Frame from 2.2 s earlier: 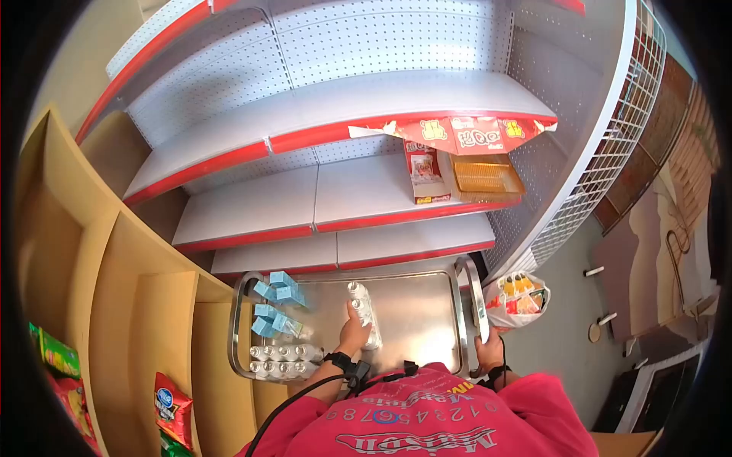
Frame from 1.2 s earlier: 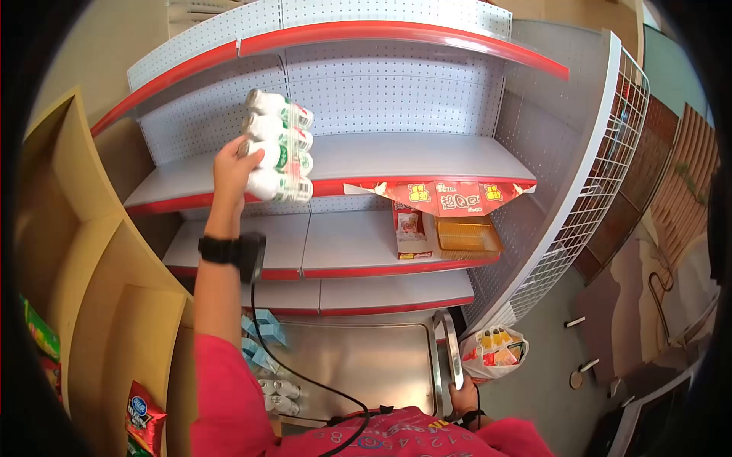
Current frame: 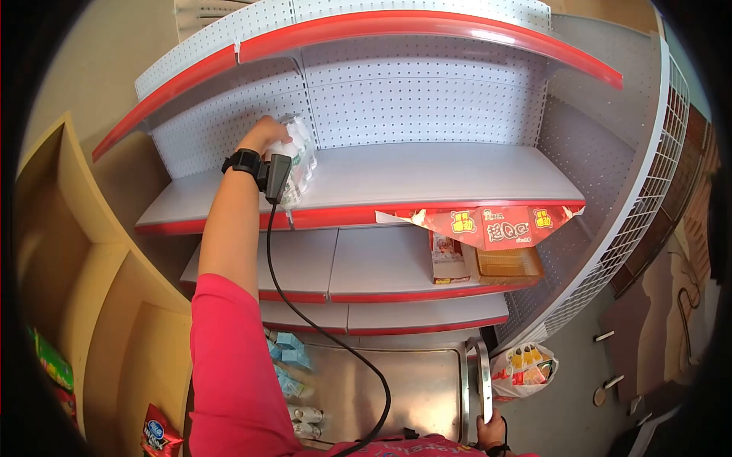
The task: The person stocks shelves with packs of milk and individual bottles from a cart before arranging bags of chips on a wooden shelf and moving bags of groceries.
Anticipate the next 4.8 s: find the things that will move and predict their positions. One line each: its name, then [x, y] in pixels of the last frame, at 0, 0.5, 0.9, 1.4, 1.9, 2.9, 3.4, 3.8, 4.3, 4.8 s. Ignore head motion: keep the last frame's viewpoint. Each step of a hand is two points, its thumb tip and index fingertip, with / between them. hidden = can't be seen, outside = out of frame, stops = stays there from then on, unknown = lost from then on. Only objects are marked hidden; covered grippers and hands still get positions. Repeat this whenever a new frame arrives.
four-pack of white AD milk bottles: [305, 431] [305, 431] [305, 431] [305, 431] [288, 425] [242, 432] [258, 399] [273, 374] [369, 409] [370, 400]
left hand: [287, 140]/[278, 135] [260, 114]/[255, 121] [227, 326]/[227, 324] [260, 417]/[258, 414] [287, 425]/[280, 420] [220, 432]/[221, 431] [229, 397]/[229, 393] [253, 411]/[250, 399] [360, 427]/[367, 419] [356, 397]/[357, 395]

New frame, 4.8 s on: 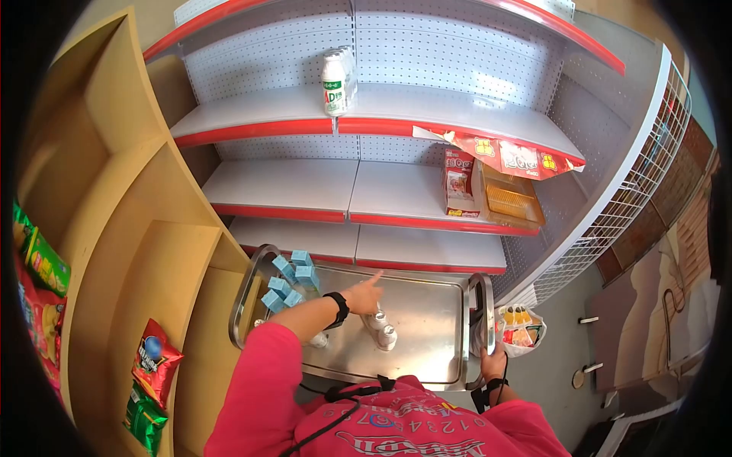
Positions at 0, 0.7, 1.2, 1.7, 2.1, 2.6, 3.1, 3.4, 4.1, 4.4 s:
four-pack of white AD milk bottles: [376, 323] [374, 308] [357, 266] [342, 178] [345, 178] [352, 177] stops
left hand: [369, 310]/[369, 310] [379, 320]/[365, 307] [349, 258]/[341, 255] [339, 166]/[332, 164] [343, 165]/[333, 158] [354, 165]/[344, 159] [353, 165]/[345, 160] [359, 178]/[349, 155] [359, 179]/[348, 155] [349, 185]/[336, 164]

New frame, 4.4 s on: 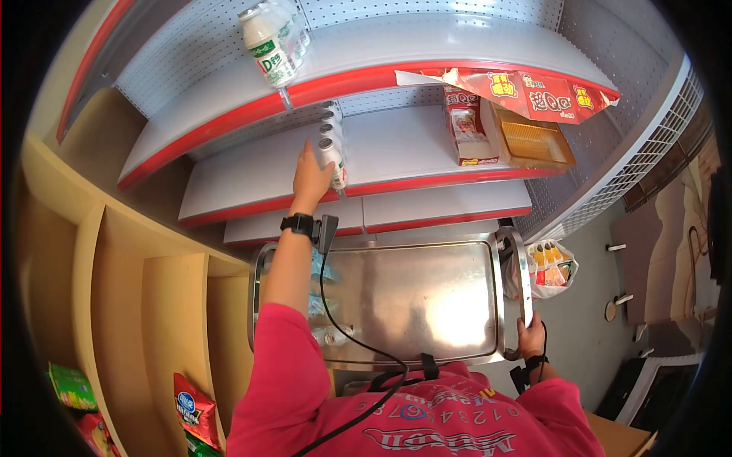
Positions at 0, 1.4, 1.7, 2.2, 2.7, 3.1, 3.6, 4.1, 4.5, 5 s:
four-pack of white AD milk bottles: [333, 146] [331, 180] stops
four-pack of white AD milk bottles: [329, 336] [320, 332] [329, 327] [372, 307] [373, 307] [373, 307] [373, 307] [373, 307] [392, 315] [443, 324]
stainless steel cart: [392, 300] [392, 300] [392, 300] [392, 300] [388, 304] [387, 308] [392, 333] [403, 324] stops
left hand: [330, 163]/[307, 141] [308, 349]/[302, 339] [320, 345]/[315, 340] [366, 314]/[362, 321] [262, 341]/[248, 334] [257, 347]/[251, 343] [267, 380]/[253, 376] [362, 398]/[357, 395] [347, 428]/[344, 424] [340, 408]/[337, 405]
right hand: [520, 320]/[528, 314] [518, 321]/[528, 315] [518, 321]/[528, 315] [520, 320]/[530, 313] [518, 322]/[529, 314] [521, 323]/[532, 317] [527, 344]/[537, 338] [418, 385]/[418, 357] [416, 358]/[420, 350] [475, 370]/[477, 356]

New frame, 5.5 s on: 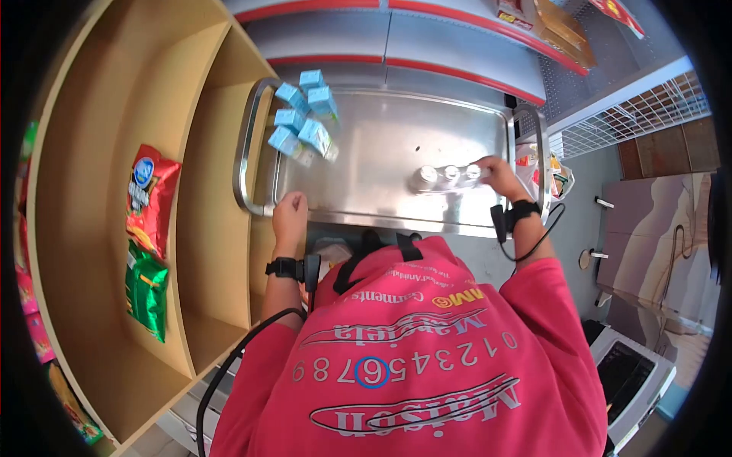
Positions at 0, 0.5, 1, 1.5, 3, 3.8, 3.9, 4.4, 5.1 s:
four-pack of white AD milk bottles: [451, 178] [469, 182] [461, 187] [453, 152] [388, 51] [385, 49] [385, 48] [387, 39] [387, 39]
left hand: [304, 197]/[302, 196] [264, 224]/[264, 222] [267, 213]/[266, 213] [263, 181]/[255, 173] [299, 182]/[285, 179] [297, 185]/[286, 180] [297, 184]/[287, 179] [298, 180]/[288, 177] [306, 201]/[300, 197]
right hand: [482, 182]/[476, 164] [494, 167]/[507, 151] [483, 202]/[497, 180] [457, 163]/[462, 153] [387, 28]/[393, 33] [381, 33]/[396, 28] [380, 33]/[396, 29] [385, 40]/[397, 24] [544, 123]/[561, 104]

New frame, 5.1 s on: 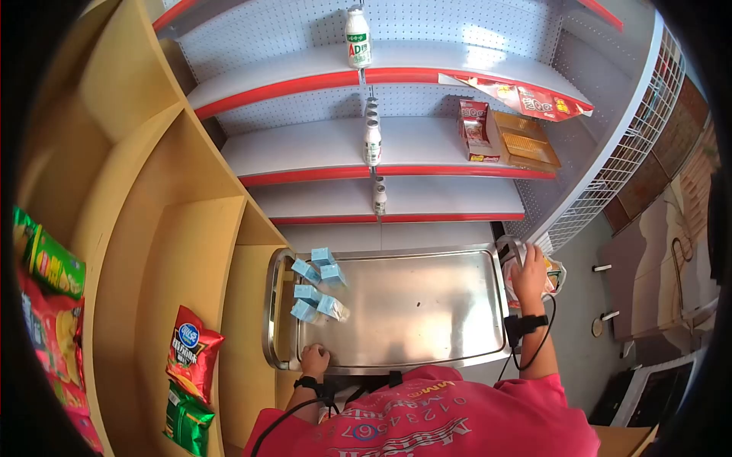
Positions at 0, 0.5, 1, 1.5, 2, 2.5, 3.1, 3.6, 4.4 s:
left hand: [326, 353]/[320, 349] [382, 314]/[378, 310] [386, 214]/[376, 210] [388, 199]/[373, 194] [384, 199]/[371, 196] [382, 204]/[366, 199] [380, 158]/[363, 150] stops
right hand: [518, 263]/[530, 243] [526, 299]/[536, 303] [527, 294]/[533, 306] [527, 293]/[533, 302] [527, 293]/[534, 303] [527, 292]/[532, 304] [528, 295]/[534, 307] [527, 300]/[533, 310] [528, 301]/[534, 309]

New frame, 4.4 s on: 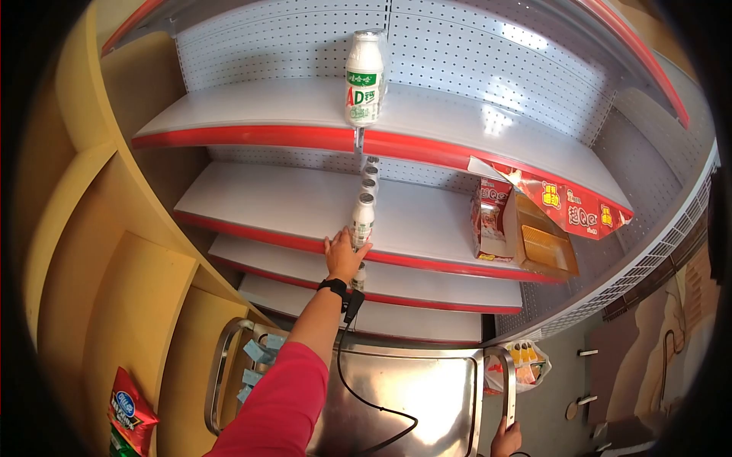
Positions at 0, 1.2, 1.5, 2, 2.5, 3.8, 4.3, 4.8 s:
stainless steel cart: [366, 400] [366, 400] [356, 407] [357, 407] [355, 415] [352, 433] stops
left hand: [367, 244]/[347, 228] [224, 420]/[222, 413] [219, 427]/[212, 420] [229, 434]/[205, 415] [231, 441]/[204, 422] [231, 441]/[205, 423] [231, 445]/[207, 427] unknown
right hand: [504, 425]/[507, 431] [506, 422]/[513, 427] [506, 423]/[510, 431] [505, 424]/[510, 430] [505, 424]/[509, 432] [507, 424]/[515, 428] [504, 419]/[521, 411] unknown

